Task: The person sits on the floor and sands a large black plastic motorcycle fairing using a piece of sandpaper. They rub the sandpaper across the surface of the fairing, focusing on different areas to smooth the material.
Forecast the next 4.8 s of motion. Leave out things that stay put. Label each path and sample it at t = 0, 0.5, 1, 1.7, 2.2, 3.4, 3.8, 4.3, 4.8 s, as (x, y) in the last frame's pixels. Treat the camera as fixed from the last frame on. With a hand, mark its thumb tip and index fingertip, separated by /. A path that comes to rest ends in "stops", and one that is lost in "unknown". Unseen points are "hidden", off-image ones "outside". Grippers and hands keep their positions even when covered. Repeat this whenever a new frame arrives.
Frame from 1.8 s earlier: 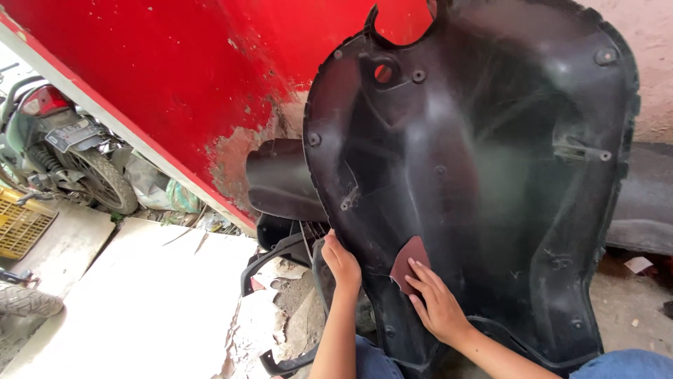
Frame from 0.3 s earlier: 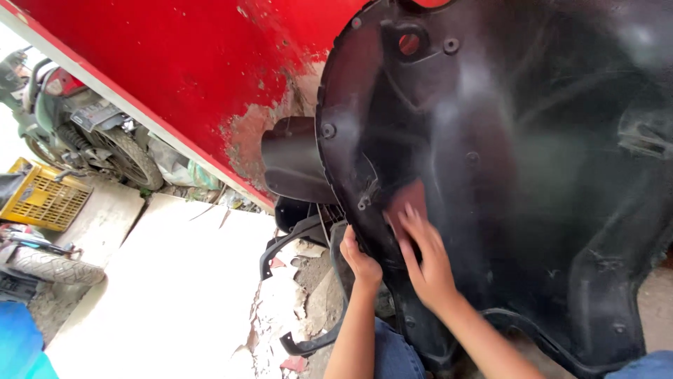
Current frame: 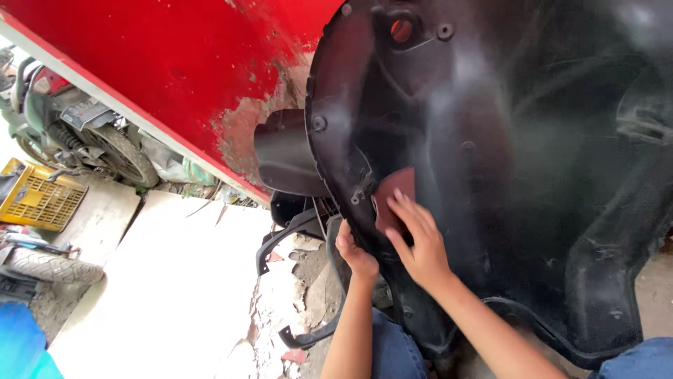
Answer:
reddish-brown sandpaper: (394, 199) (392, 205) (394, 201) (408, 237) (395, 213) (390, 161) (390, 153) (408, 140) (415, 126)
right hand: (390, 230)/(395, 200) (379, 230)/(391, 194) (381, 227)/(392, 194) (395, 256)/(406, 225) (391, 227)/(392, 202) (390, 189)/(390, 160) (389, 179)/(395, 148) (401, 167)/(406, 136) (407, 152)/(410, 121)

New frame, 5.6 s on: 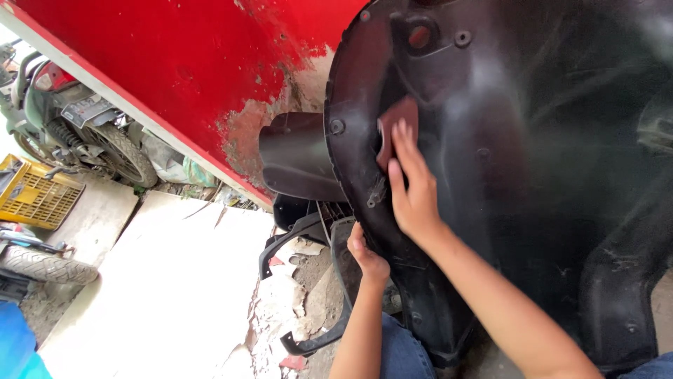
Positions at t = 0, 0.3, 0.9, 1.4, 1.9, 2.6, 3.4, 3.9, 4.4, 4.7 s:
reddish-brown sandpaper: (397, 133) (388, 138) (364, 110) (361, 117) (364, 130) (377, 61) (405, 60) (425, 91) (430, 79) (432, 92)
right hand: (393, 162)/(397, 130) (387, 168)/(390, 134) (363, 140)/(371, 102) (359, 147)/(379, 97) (358, 156)/(381, 105) (378, 70)/(404, 27) (407, 72)/(435, 26) (420, 101)/(439, 55) (428, 89)/(439, 42) (429, 104)/(440, 57)

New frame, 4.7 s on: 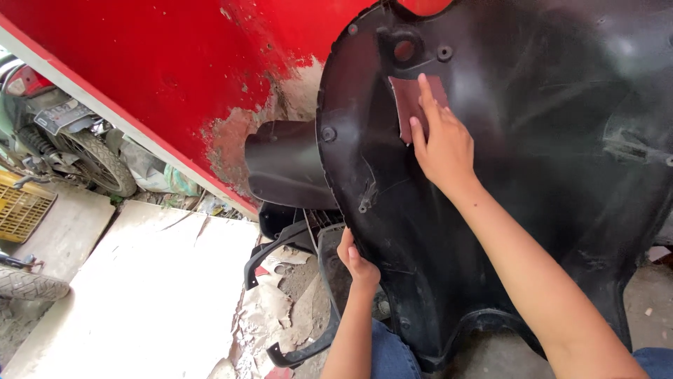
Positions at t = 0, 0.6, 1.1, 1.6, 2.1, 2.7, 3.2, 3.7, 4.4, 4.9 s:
reddish-brown sandpaper: (416, 106) (416, 91) (427, 106) (406, 93) (400, 79) (401, 87) (401, 87) (394, 78) (370, 73) (370, 57)
right hand: (413, 118)/(424, 73) (413, 105)/(423, 56) (422, 120)/(434, 73) (405, 101)/(423, 55) (400, 90)/(419, 45) (413, 79)/(417, 66) (413, 89)/(413, 73) (397, 85)/(397, 57) (373, 69)/(377, 47) (370, 55)/(374, 39)

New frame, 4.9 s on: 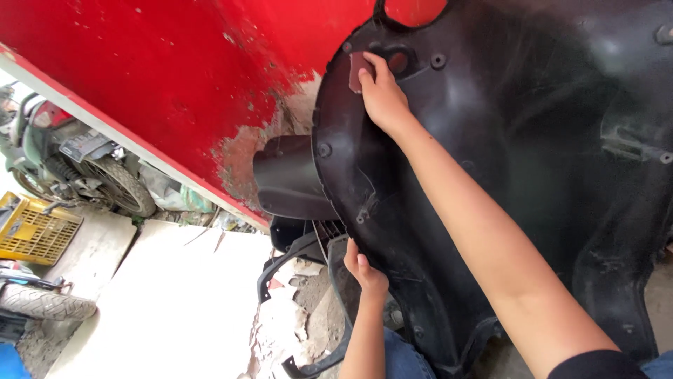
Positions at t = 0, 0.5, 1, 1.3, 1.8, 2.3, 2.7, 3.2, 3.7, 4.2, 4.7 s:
reddish-brown sandpaper: (362, 72) (352, 102) (348, 129) (348, 135) (346, 142) (350, 126) (352, 143) (361, 117) (380, 104) (412, 116) (434, 131)
right hand: (360, 70)/(364, 54) (350, 111)/(354, 86) (341, 141)/(345, 106) (344, 146)/(371, 97) (341, 149)/(373, 99) (344, 131)/(375, 87) (347, 150)/(378, 107) (363, 122)/(391, 82) (382, 112)/(403, 73) (400, 125)/(414, 83) (415, 143)/(425, 102)

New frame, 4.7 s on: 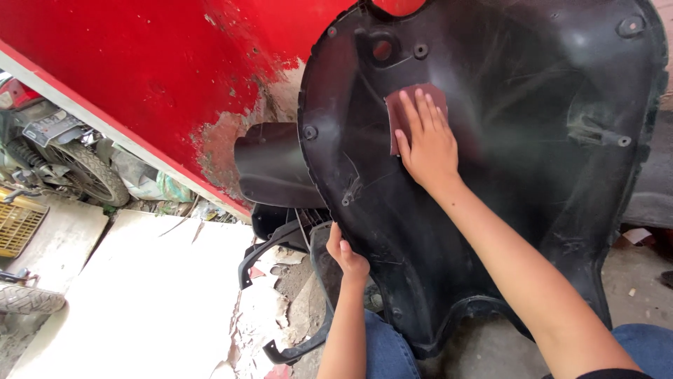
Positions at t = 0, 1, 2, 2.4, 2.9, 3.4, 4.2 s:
reddish-brown sandpaper: (416, 117) (414, 106) (421, 90) (433, 89) (452, 72) (458, 76) (492, 36)
large black plastic motorcycle fairing: (472, 168) (473, 168) (471, 165) (470, 163) (466, 162) stops
right hand: (398, 129)/(408, 88) (397, 116)/(401, 85) (402, 105)/(406, 72) (414, 108)/(416, 72) (433, 95)/(438, 55) (437, 102)/(442, 60) (467, 69)/(438, 33)

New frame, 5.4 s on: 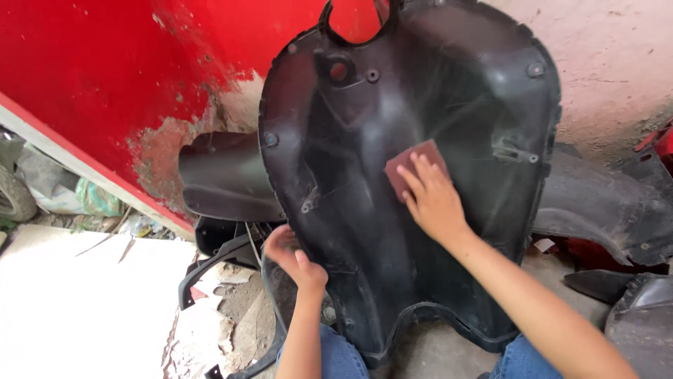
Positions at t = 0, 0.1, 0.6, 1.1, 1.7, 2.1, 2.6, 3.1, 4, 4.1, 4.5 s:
reddish-brown sandpaper: (416, 171) (418, 180) (420, 196) (431, 189) (460, 109) (423, 81) (479, 44) (495, 46) (529, 90) (522, 81) (519, 100)
left hand: (298, 253)/(284, 229) (321, 265)/(297, 253) (433, 235)/(420, 204) (454, 217)/(430, 193) (493, 125)/(458, 96) (443, 66)/(421, 60) (479, 56)/(482, 35) (493, 56)/(497, 39) (538, 153)/(541, 89) (521, 133)/(520, 78) (517, 168)/(531, 113)
right hand: (406, 193)/(402, 165) (407, 203)/(408, 177) (447, 214)/(452, 203) (592, 184)/(561, 179) (541, 198)/(530, 222) (546, 201)/(531, 213) (547, 204)/(533, 223) (546, 205)/(532, 225) (543, 202)/(530, 221) stops

